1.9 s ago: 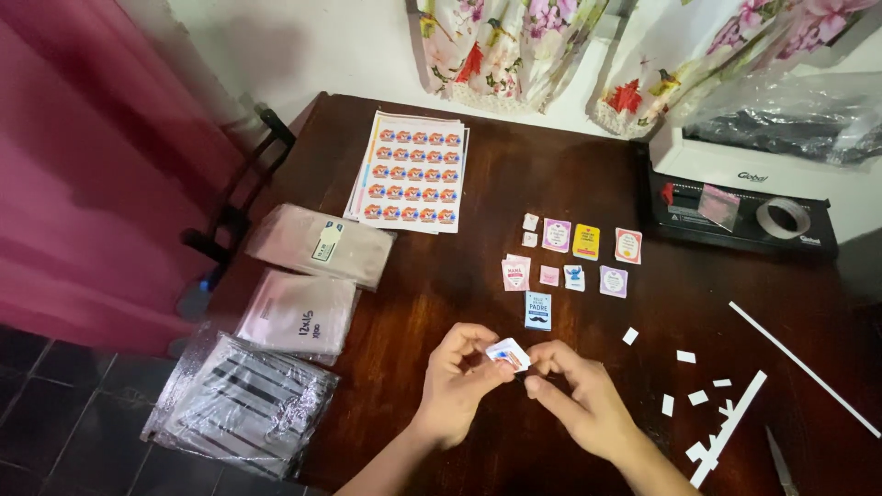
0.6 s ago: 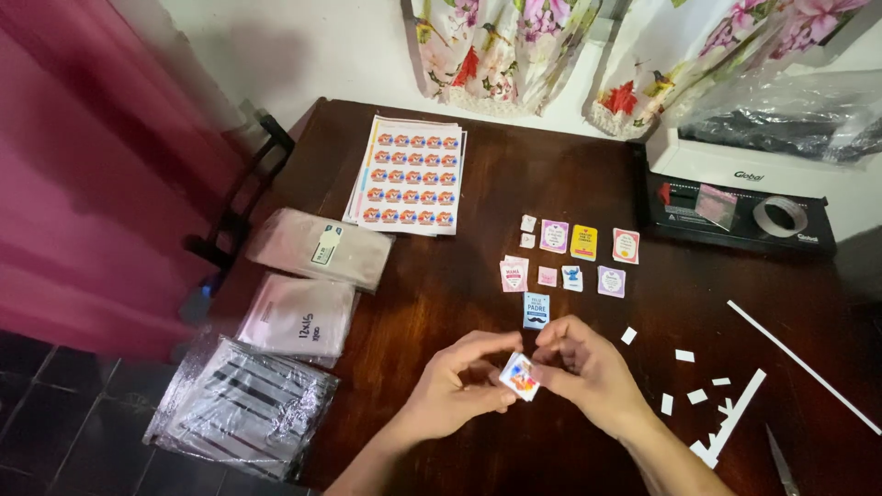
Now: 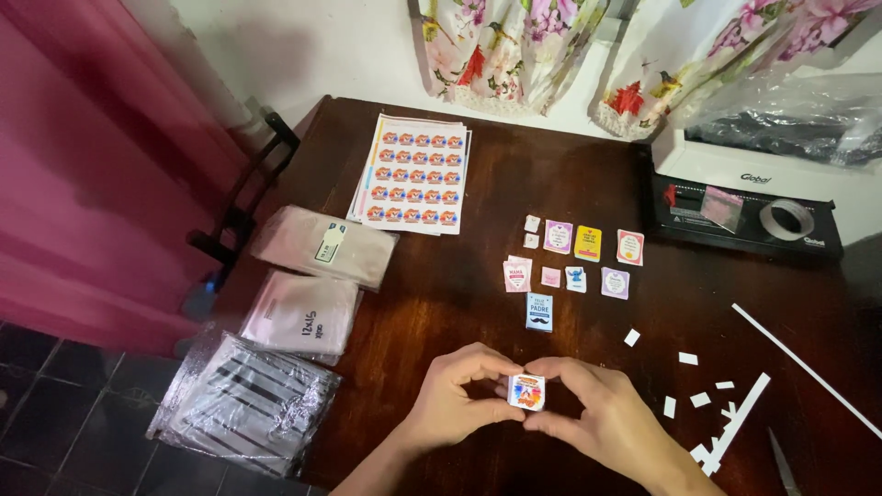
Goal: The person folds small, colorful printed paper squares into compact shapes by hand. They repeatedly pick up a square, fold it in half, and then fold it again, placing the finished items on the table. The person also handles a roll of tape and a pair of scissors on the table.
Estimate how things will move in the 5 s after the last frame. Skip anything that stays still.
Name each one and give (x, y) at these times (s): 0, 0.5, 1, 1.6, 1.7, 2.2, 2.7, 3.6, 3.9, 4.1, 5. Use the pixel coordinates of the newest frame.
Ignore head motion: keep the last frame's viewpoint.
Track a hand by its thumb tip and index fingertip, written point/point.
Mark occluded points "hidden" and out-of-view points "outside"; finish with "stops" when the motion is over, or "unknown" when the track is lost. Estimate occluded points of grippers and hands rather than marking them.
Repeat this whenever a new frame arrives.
stack of orange and blue printed paper squares: (526, 391) (502, 381) (466, 403) (466, 401) (467, 400) (489, 351) (489, 363) (503, 374) (502, 370) (498, 363) (509, 375)
left hand: (519, 415)/(518, 376) (492, 385)/(488, 362) (464, 402)/(452, 390) (460, 399)/(460, 395) (462, 397)/(464, 397) (489, 368)/(487, 355) (486, 371)/(487, 364) (498, 381)/(490, 371) (495, 379)/(475, 367) (490, 372)/(469, 357) (500, 391)/(485, 358)
right hand: (531, 421)/(531, 367) (517, 415)/(520, 358) (505, 375)/(502, 370) (508, 376)/(509, 368) (506, 378)/(508, 372) (497, 362)/(502, 360) (504, 363)/(506, 365) (515, 389)/(523, 343) (502, 404)/(509, 364) (511, 383)/(520, 370) (504, 393)/(506, 344)

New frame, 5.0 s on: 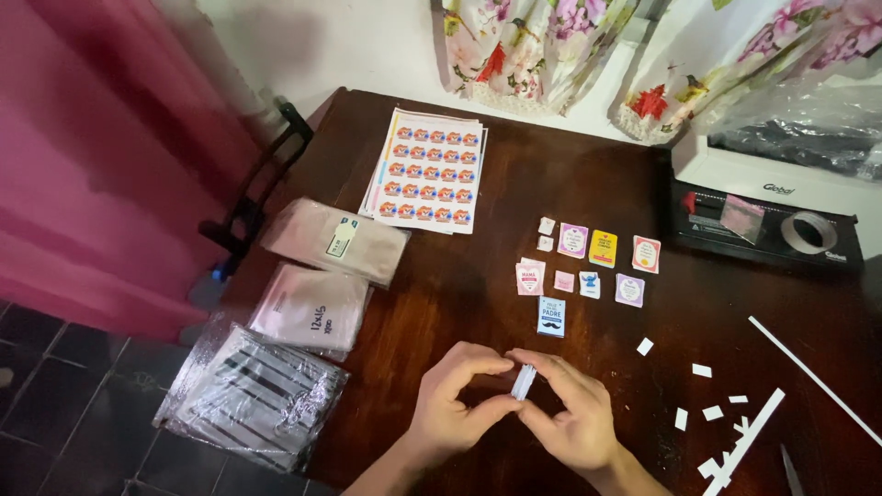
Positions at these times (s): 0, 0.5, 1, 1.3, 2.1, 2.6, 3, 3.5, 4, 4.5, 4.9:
stack of orange and blue printed paper squares: (524, 382) (513, 384) (510, 398) (498, 389) (486, 354) (536, 404) (540, 426) (529, 402) (537, 412) (531, 393) (490, 379)
left hand: (514, 398)/(501, 363) (500, 396)/(505, 361) (499, 392)/(502, 371) (485, 387)/(494, 377) (477, 355)/(470, 342) (525, 395)/(514, 381) (526, 410)/(520, 393) (516, 397)/(519, 381) (519, 401)/(530, 388) (517, 397)/(523, 382) (479, 386)/(477, 372)
right hand: (518, 400)/(521, 350) (511, 414)/(520, 351) (502, 415)/(506, 372) (493, 409)/(497, 373) (485, 368)/(480, 333) (526, 433)/(528, 379) (530, 452)/(534, 400) (543, 435)/(543, 385) (554, 415)/(550, 403) (539, 409)/(538, 386) (488, 384)/(488, 373)

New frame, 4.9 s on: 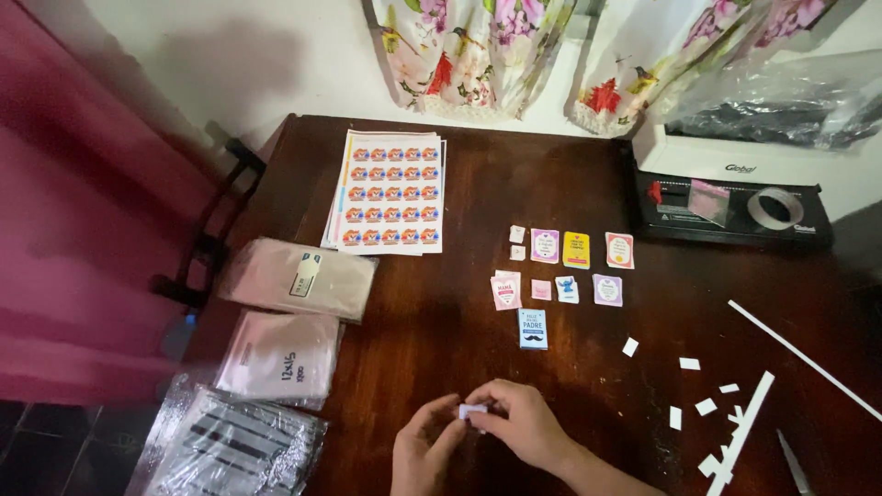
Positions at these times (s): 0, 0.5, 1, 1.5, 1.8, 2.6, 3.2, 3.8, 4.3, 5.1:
stack of orange and blue printed paper squares: (473, 412) (477, 257) stops
stack of tiny white paper squares: (517, 252) (517, 252) (517, 252) (517, 252) (517, 252) (513, 260) (489, 370) (491, 428) (484, 453) (496, 446)
left hand: (463, 419)/(460, 403) (426, 445)/(426, 430) (450, 434)/(447, 426) (462, 453)/(461, 438) (442, 448)/(438, 432) (440, 448)/(436, 430) (465, 406)/(467, 398) (492, 439)/(483, 431) (488, 445)/(478, 447) (481, 428)/(489, 441)
right hand: (471, 418)/(469, 406) (473, 254)/(481, 251) (545, 396)/(546, 387) (520, 258)/(521, 247) (512, 267)/(511, 250) (511, 261)/(512, 253) (493, 381)/(501, 365) (507, 425)/(502, 417) (490, 469)/(496, 448) (496, 456)/(497, 431)

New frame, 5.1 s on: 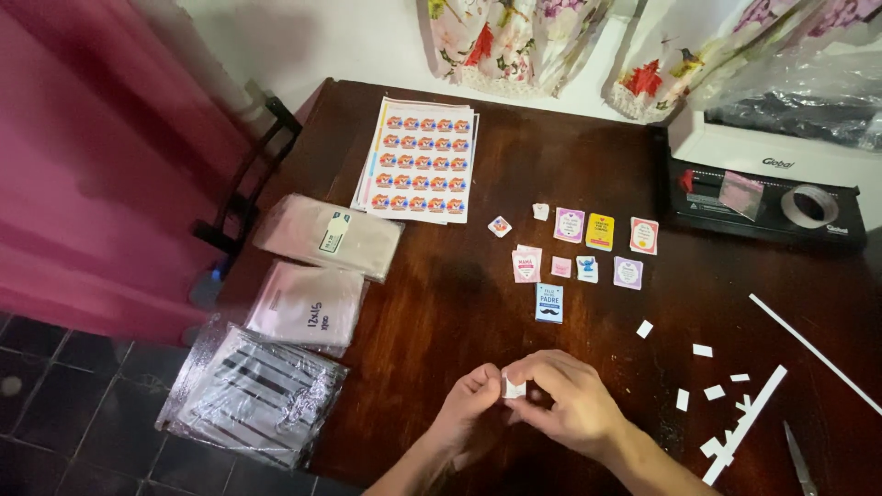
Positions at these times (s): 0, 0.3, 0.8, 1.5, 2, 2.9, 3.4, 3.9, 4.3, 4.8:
stack of tiny white paper squares: (514, 387) (519, 385) (493, 386) (507, 402) (503, 378) (491, 362) (496, 364) (490, 358) (487, 353) (497, 362)
left hand: (498, 375)/(504, 388) (510, 379)/(504, 377) (490, 393)/(482, 387) (502, 405)/(490, 396) (496, 388)/(503, 385) (495, 382)/(495, 370) (501, 386)/(500, 370) (490, 373)/(486, 365) (487, 374)/(491, 362) (495, 375)/(472, 364)
right hand: (511, 400)/(515, 376) (517, 399)/(517, 377) (580, 355)/(582, 340) (567, 370)/(570, 369) (563, 372)/(565, 370) (513, 377)/(521, 370) (513, 382)/(530, 382) (523, 375)/(546, 373) (521, 386)/(531, 364) (495, 385)/(509, 355)

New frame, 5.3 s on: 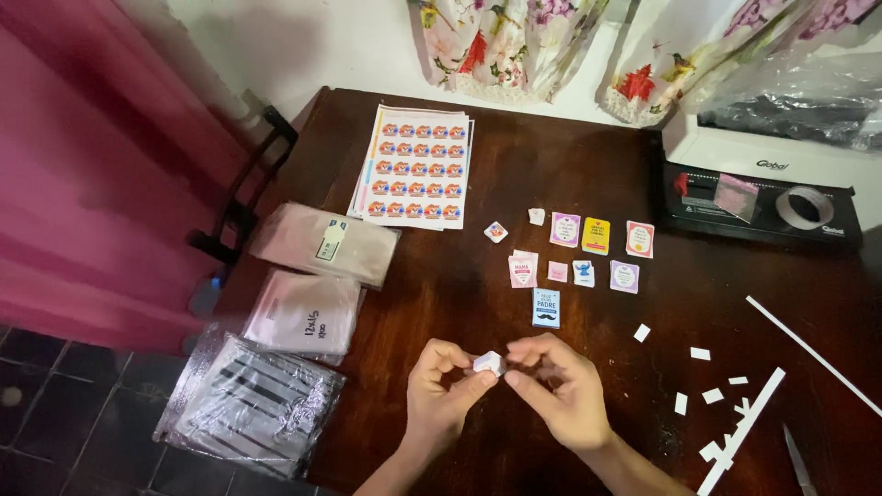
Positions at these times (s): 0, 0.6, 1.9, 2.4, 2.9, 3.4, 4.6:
stack of tiny white paper squares: (488, 364) (500, 392) (491, 367) (493, 369) (475, 364) (493, 372) (493, 362)
left hand: (489, 376)/(468, 365) (501, 413)/(499, 381) (487, 378)/(490, 374) (494, 388)/(495, 377) (473, 375)/(473, 366) (491, 387)/(488, 374) (493, 372)/(479, 359)
right hand: (511, 378)/(515, 355) (506, 399)/(513, 368) (556, 375)/(554, 371) (504, 387)/(506, 384) (517, 383)/(521, 387) (516, 397)/(512, 360) (511, 362)/(514, 343)

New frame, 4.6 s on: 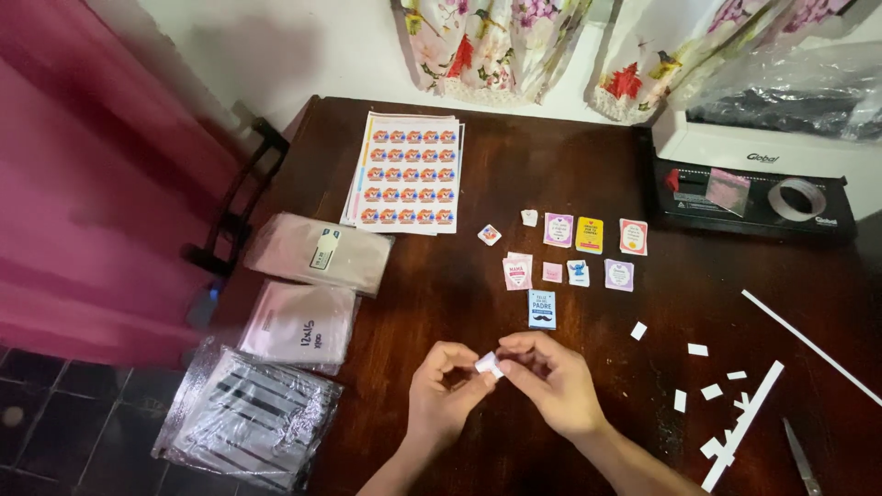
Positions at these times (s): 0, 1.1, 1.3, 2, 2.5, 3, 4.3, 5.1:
stack of tiny white paper squares: (489, 366) (511, 236) stops
stack of tiny white paper squares: (529, 218) (529, 218) (524, 217) (525, 224) (526, 225) (526, 232) (516, 388) (517, 401)
left hand: (489, 376)/(474, 364) (428, 390)/(427, 380) (426, 397)/(424, 388) (419, 397)/(417, 389) (424, 394)/(419, 386) (427, 402)/(424, 392) (506, 384)/(513, 393) (502, 384)/(510, 395)
right hand: (507, 365)/(509, 347) (518, 220)/(528, 217) (524, 211)/(529, 202) (522, 229)/(526, 213) (535, 226)/(540, 220) (524, 238)/(522, 219) (513, 415)/(510, 383) (504, 418)/(511, 389)

